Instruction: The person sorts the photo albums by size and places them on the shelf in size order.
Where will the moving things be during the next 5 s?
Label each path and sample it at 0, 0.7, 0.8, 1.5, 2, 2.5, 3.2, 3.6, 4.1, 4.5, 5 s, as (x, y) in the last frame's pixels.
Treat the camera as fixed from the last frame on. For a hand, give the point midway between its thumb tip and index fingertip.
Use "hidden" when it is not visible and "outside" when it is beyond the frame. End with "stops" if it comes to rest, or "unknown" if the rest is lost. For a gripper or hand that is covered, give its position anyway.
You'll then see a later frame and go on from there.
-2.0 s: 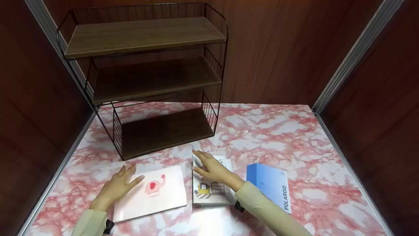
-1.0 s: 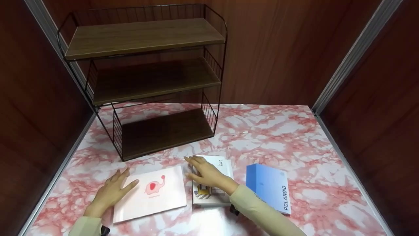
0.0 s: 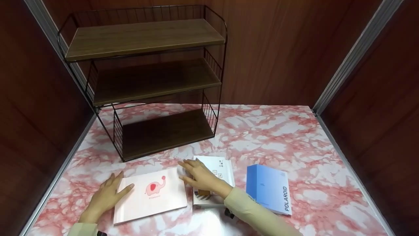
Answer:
left hand: (130, 175) (129, 178) (129, 178) (131, 181) (133, 180) (134, 180) (131, 179) (128, 180) (126, 181) (132, 183) (132, 184)
right hand: (183, 167) (180, 173) (180, 173) (178, 176) (177, 176) (176, 174) (175, 173) (174, 174) (174, 174) (176, 173) (178, 172)

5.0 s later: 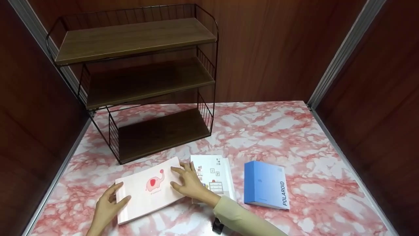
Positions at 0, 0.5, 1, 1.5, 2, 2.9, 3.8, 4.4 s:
pink elephant photo album: (151, 191) (152, 187) (153, 186) (152, 184) (152, 183) (153, 182) (151, 177) (149, 175)
left hand: (130, 186) (131, 186) (131, 185) (128, 182) (128, 181) (131, 181) (128, 178) (127, 177)
right hand: (175, 172) (178, 170) (179, 169) (179, 167) (178, 167) (177, 167) (173, 165) (175, 164)

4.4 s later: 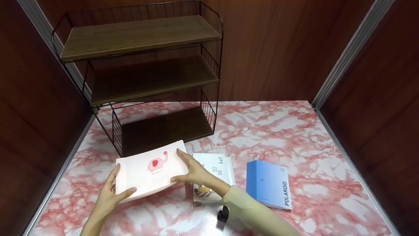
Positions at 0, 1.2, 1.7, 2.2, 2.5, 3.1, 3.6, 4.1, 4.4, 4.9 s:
pink elephant photo album: (152, 172) (151, 167) (150, 165) (151, 164) (150, 163) (150, 160) (149, 159) (148, 157) stops
left hand: (130, 174) (130, 171) (129, 169) (129, 168) (128, 168) (127, 166) (126, 165) (124, 163) stops

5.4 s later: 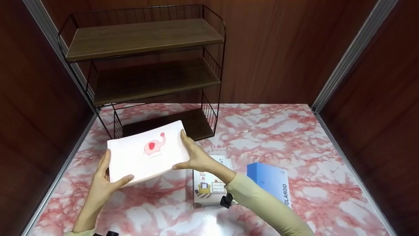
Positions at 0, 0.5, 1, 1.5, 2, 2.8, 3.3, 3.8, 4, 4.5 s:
pink elephant photo album: (148, 153) (148, 152) (148, 151) (149, 149) (149, 148) (146, 144) (146, 144) (146, 141) stops
left hand: (123, 160) (123, 159) (121, 158) (122, 156) (122, 154) (120, 152) (120, 153) (118, 149) stops
right hand: (181, 146) (181, 145) (181, 144) (181, 141) (182, 140) (181, 137) (180, 137) (180, 134) (180, 133) unknown

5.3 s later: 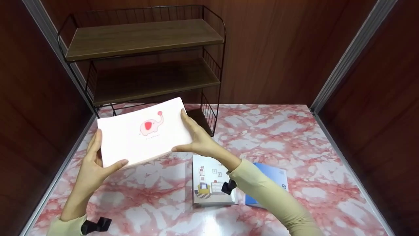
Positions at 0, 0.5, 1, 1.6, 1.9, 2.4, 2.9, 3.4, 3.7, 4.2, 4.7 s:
pink elephant photo album: (144, 134) (144, 132) (145, 130) (144, 128) (144, 128) (143, 126) (143, 123) (143, 124) (143, 124) (141, 121) (140, 121)
left hand: (116, 143) (116, 141) (116, 138) (115, 136) (115, 137) (114, 135) (113, 133) stops
right hand: (181, 127) (181, 124) (182, 124) (182, 121) (181, 121) (182, 118) (183, 116) stops

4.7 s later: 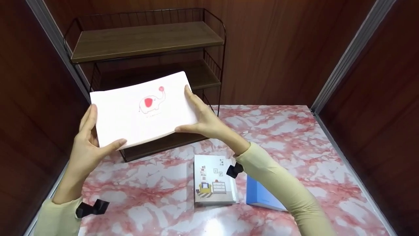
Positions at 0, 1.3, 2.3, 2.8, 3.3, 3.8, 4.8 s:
pink elephant photo album: (143, 111) (140, 103) (138, 95) (135, 91) (133, 84) (133, 84) (130, 77)
left hand: (112, 121) (109, 114) (105, 106) (102, 101) (100, 95) (101, 95) (97, 87)
right hand: (184, 105) (183, 97) (182, 89) (180, 86) (179, 79) (179, 79) (175, 71)

